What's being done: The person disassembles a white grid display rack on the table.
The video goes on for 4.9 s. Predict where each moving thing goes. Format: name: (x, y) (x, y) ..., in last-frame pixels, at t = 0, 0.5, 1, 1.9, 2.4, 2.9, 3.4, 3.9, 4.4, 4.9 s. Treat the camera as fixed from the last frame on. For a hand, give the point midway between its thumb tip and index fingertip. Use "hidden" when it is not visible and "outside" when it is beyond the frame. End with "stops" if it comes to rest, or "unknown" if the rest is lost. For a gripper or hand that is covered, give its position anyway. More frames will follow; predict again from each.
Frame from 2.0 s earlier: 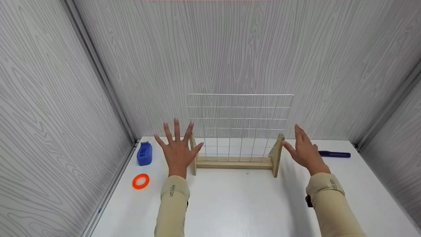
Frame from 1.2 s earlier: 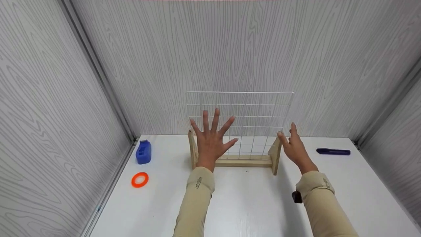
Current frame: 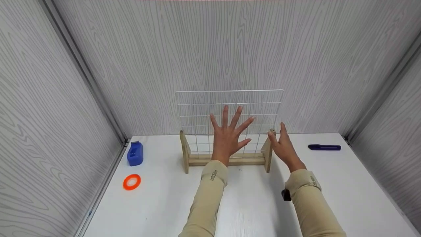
white wire grid panel: (229, 126) (229, 126) (228, 126) (228, 126) (228, 126) (227, 124) (225, 124) (226, 125) (227, 119) (226, 115)
left hand: (250, 125) (247, 123) (241, 120) (241, 120) (242, 119) (241, 117) (241, 118) (240, 118) (241, 113) (241, 108)
right hand: (273, 123) (272, 123) (271, 125) (271, 131) (270, 132) unknown

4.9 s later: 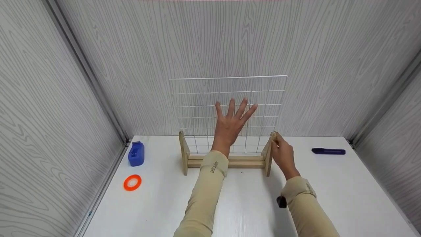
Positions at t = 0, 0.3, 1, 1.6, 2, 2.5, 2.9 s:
white wire grid panel: (228, 118) (229, 115) (228, 110) (228, 106) (228, 103) (228, 100) (228, 96)
left hand: (243, 111) (243, 109) (242, 103) (244, 99) (243, 95) (244, 92) (244, 88)

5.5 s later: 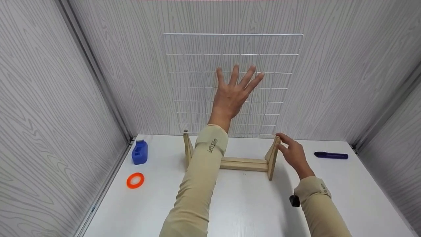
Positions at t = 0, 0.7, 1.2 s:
white wire grid panel: (230, 89) (222, 89) (217, 95)
wooden rack base: (230, 163) (235, 155) (236, 154)
left hand: (248, 82) (241, 82) (236, 88)

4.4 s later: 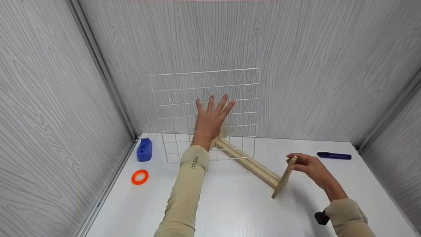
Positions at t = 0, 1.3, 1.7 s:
white wire grid panel: (209, 117) (205, 121) (204, 123)
right hand: (285, 159) (292, 163) (294, 165)

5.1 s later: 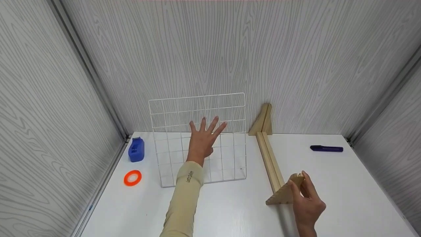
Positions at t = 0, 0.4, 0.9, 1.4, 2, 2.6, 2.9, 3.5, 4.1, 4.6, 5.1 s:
white wire grid panel: (201, 140) (202, 141) (203, 142) (207, 142) (211, 152) (211, 160) (211, 162) (211, 165) (211, 170) (211, 173) (212, 174)
left hand: (217, 132) (217, 133) (219, 136) (223, 138) (226, 147) (225, 151) (226, 154) (226, 157) (225, 161) (226, 164) (226, 165)

